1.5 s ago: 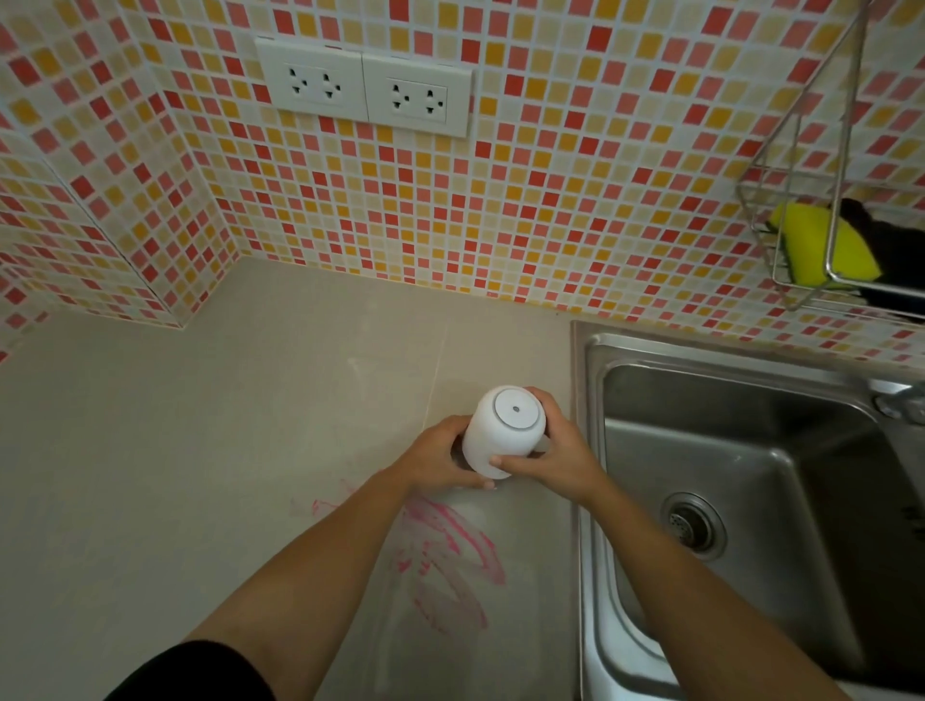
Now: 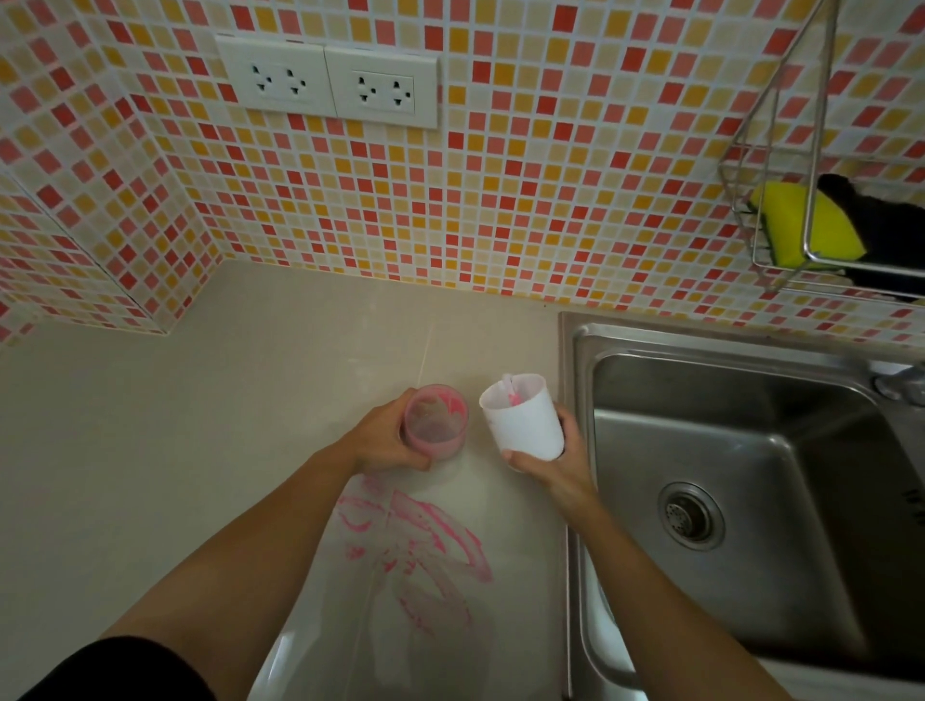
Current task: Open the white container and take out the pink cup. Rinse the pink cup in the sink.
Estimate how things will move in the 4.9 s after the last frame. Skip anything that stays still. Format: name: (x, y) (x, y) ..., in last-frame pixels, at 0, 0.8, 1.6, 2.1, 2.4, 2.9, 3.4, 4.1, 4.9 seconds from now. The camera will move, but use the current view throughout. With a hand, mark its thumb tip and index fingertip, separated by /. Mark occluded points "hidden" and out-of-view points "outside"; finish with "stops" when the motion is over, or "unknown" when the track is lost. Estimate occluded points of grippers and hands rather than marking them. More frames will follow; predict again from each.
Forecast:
translucent pink-tinted cup: (435, 422) (434, 423) (576, 345) (802, 456) (796, 462) (824, 436) (880, 420) (897, 446) (919, 408)
small pink and white stick: (512, 392) (515, 418) stops
left hand: (429, 468)/(440, 404) (435, 476)/(434, 393) (597, 399)/(583, 302) (817, 499)/(783, 419) (773, 483)/(805, 429) (821, 468)/(822, 406) (904, 457)/(875, 402) (917, 463)/(896, 428) outside/(900, 379)
right hand: (507, 460)/(540, 405) (495, 486)/(525, 414) (646, 484)/(658, 442) (908, 536)/outside outside outside (920, 445)/outside outside outside

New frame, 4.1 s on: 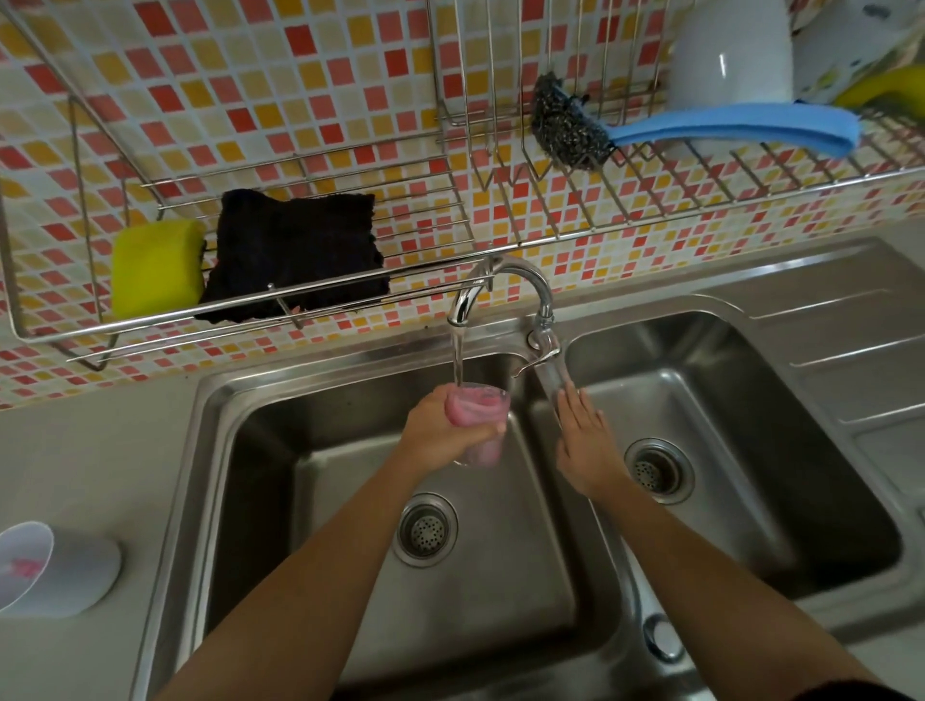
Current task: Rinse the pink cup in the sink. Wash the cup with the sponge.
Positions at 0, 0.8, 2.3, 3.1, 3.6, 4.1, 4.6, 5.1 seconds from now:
translucent pink-tinted cup: (477, 422) (473, 380) (458, 424) (403, 458) (354, 474) (192, 504) (190, 498) (278, 452)
yellow and green sponge: (158, 270) (158, 270) (158, 270) (158, 270) (158, 270) (147, 264) (68, 213) (334, 448)
left hand: (494, 434)/(476, 402) (490, 409)/(461, 353) (475, 461)/(458, 397) (412, 488)/(437, 429) (383, 502)/(342, 440) (222, 541)/(189, 462) (229, 545)/(199, 455) (305, 514)/(267, 421)
right hand: (564, 435)/(565, 387) (566, 429)/(566, 397) (550, 422)/(572, 390) (565, 452)/(573, 407) (471, 377)/(467, 372) (79, 291)/(142, 216) (56, 260)/(67, 150) (348, 502)/(294, 412)

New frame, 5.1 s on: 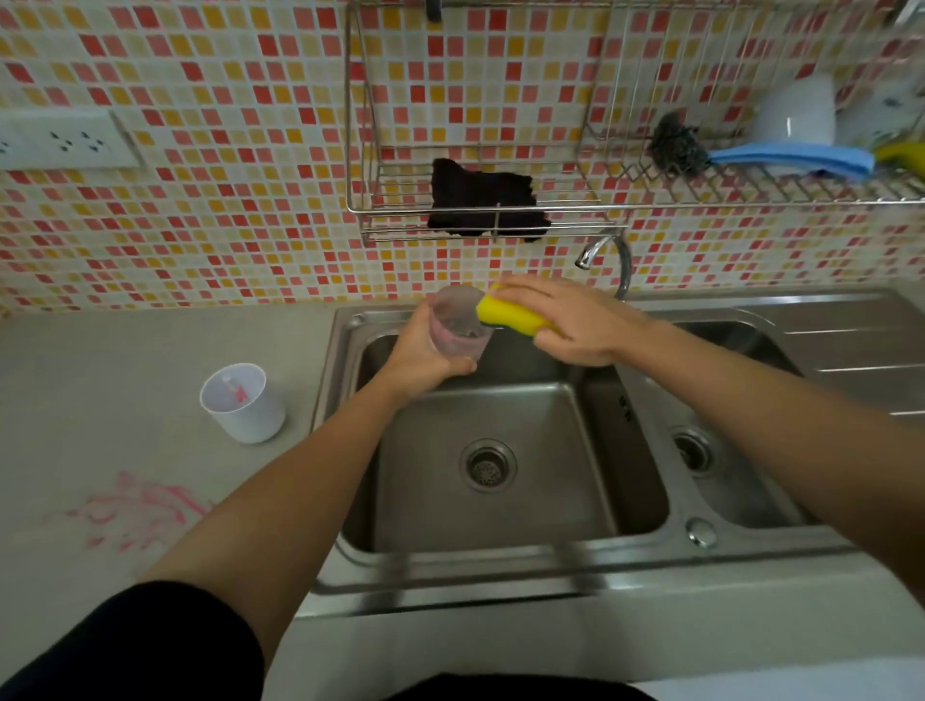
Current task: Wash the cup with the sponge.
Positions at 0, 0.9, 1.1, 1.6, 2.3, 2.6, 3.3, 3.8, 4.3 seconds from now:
translucent pink-tinted cup: (460, 324) (465, 335) (473, 330) (477, 326) (483, 326) (487, 325) (496, 327) (491, 321) (499, 332)
yellow and green sponge: (513, 315) (509, 336) (508, 331) (503, 329) (510, 324) (499, 337) (517, 326) (513, 335) (531, 326)
left hand: (474, 366)/(452, 305) (497, 371)/(457, 306) (501, 365)/(459, 301) (512, 362)/(460, 300) (495, 371)/(479, 295) (493, 364)/(468, 304) (518, 367)/(492, 284) (512, 349)/(474, 288) (514, 370)/(499, 282)
right hand: (534, 335)/(493, 287) (544, 340)/(495, 321) (532, 330)/(495, 325) (522, 331)/(494, 331) (533, 331)/(511, 334) (532, 343)/(507, 341) (547, 354)/(517, 353) (549, 351)/(506, 346) (551, 340)/(529, 345)

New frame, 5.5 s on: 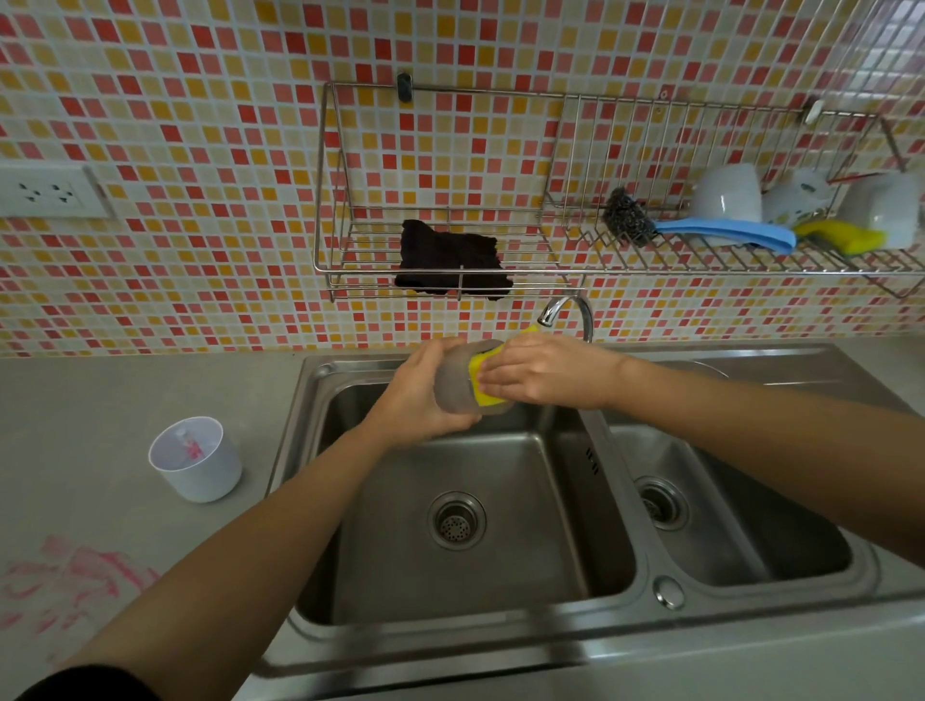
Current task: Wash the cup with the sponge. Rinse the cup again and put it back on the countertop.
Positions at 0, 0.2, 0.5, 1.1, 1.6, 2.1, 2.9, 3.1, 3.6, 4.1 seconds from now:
translucent pink-tinted cup: (464, 379) (462, 380) (470, 371) (473, 385) (414, 370) (330, 364) (510, 379) (522, 389) (522, 371) (537, 423)
yellow and green sponge: (493, 373) (488, 398) (476, 389) (508, 394) (476, 249) (370, 240) (371, 249) stops
chrome faucet lever: (593, 369) (593, 369) (593, 369) (593, 369) (593, 369) (593, 369) (593, 369) (593, 369) (579, 371) (574, 382)
left hand: (482, 415)/(459, 340) (479, 414)/(445, 349) (486, 414)/(449, 345) (480, 420)/(453, 356) (439, 410)/(404, 359) (355, 405)/(318, 343) (538, 414)/(502, 359) (544, 418)/(515, 372) (545, 394)/(507, 354) (553, 423)/(528, 398)
right hand: (510, 385)/(484, 393) (507, 399)/(475, 401) (513, 412)/(487, 404) (498, 416)/(490, 399) (462, 222)/(465, 183) (340, 228)/(360, 203) (638, 292)/(638, 279) (626, 365)/(637, 348) (571, 419)/(572, 369) (582, 444)/(593, 410)

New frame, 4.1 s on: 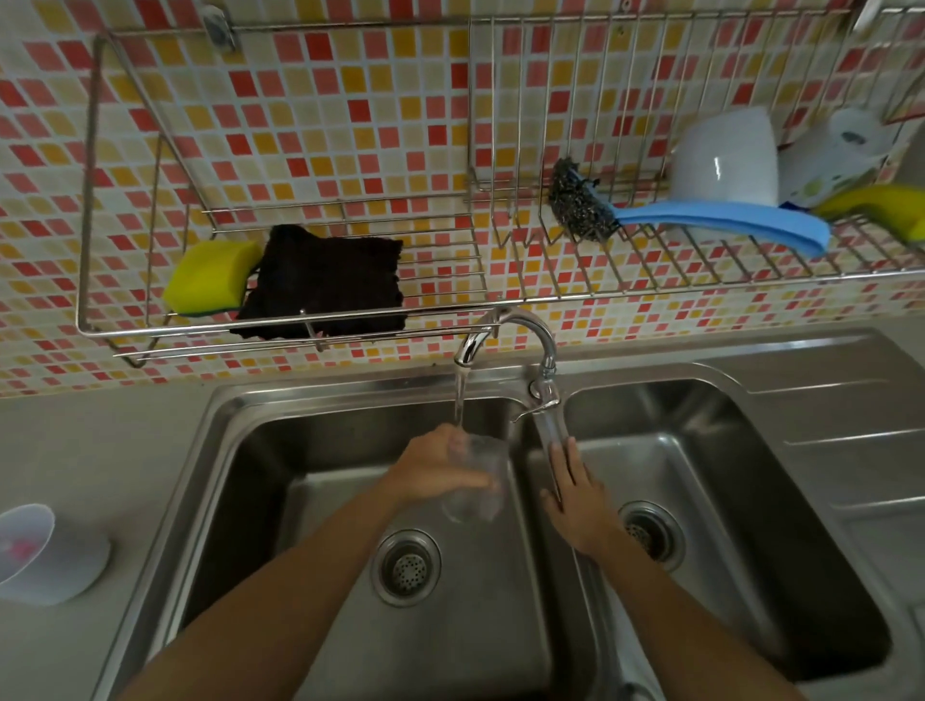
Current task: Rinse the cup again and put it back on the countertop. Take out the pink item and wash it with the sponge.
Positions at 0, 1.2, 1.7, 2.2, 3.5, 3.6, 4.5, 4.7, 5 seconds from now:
translucent pink-tinted cup: (474, 478) (468, 442) (474, 444) (456, 452) (284, 575) (186, 599) outside stops
chrome faucet lever: (536, 409) (536, 409) (528, 401) (557, 399) stops
left hand: (491, 483)/(467, 442) (477, 465)/(464, 402) (480, 466)/(469, 404) (473, 478)/(458, 416) (278, 624)/(249, 545) (170, 657)/(144, 570) outside outside outside/(29, 518)
right hand: (543, 487)/(559, 441) (554, 444)/(549, 396) (517, 417)/(520, 400) (555, 417)/(563, 407) (430, 536)/(444, 497) (351, 548)/(372, 509) (96, 602)/(154, 529) (10, 618)/(107, 513) outside/(59, 518)

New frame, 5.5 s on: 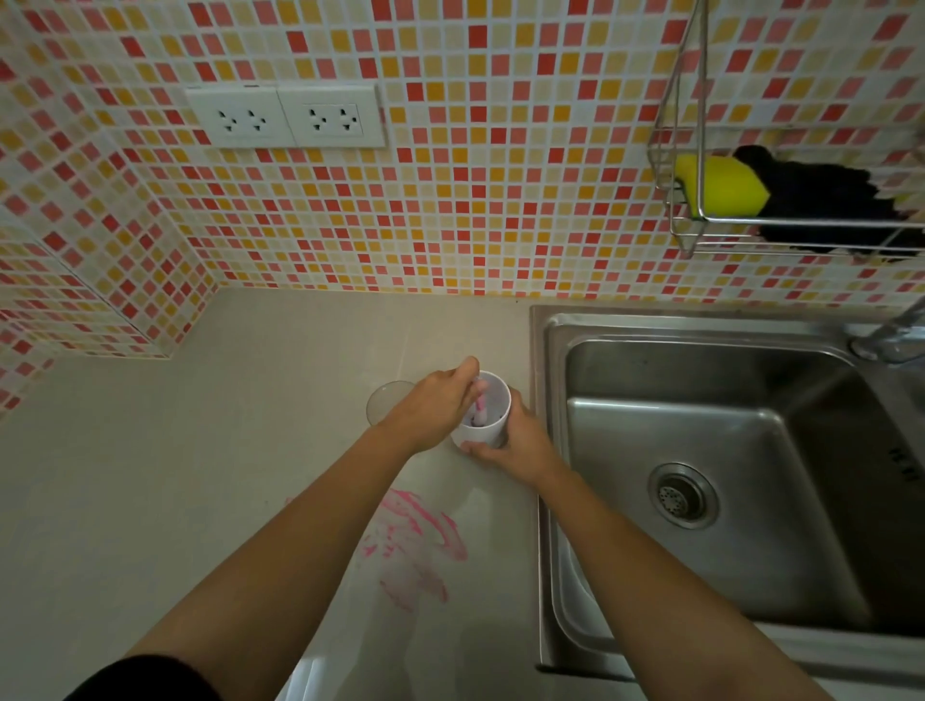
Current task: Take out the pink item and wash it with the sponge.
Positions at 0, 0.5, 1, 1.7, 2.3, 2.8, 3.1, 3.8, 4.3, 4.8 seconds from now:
white cylindrical container cover: (483, 412) (463, 409) stops
yellow and green sponge: (720, 188) (720, 188) (708, 184) (921, 307) outside (895, 346) (885, 344) outside (919, 372) outside
small pink and white stick: (480, 399) (609, 337) (660, 341) (780, 323) (887, 358) (883, 354) (866, 359) (888, 362) (890, 389) (872, 384)
left hand: (481, 376)/(474, 382) (582, 302)/(586, 301) (636, 302)/(642, 298) (737, 298)/(750, 305) (859, 356)/(877, 361) (852, 350)/(876, 361) (845, 358)/(864, 359) (872, 380)/(862, 367) (834, 397)/(885, 376) (824, 396)/(883, 374)
right hand: (458, 453)/(494, 381) (816, 247)/(826, 227) (664, 187)/(720, 126) outside (922, 366)/outside (876, 374)/outside (867, 386)/outside (917, 373)/outside outside outside

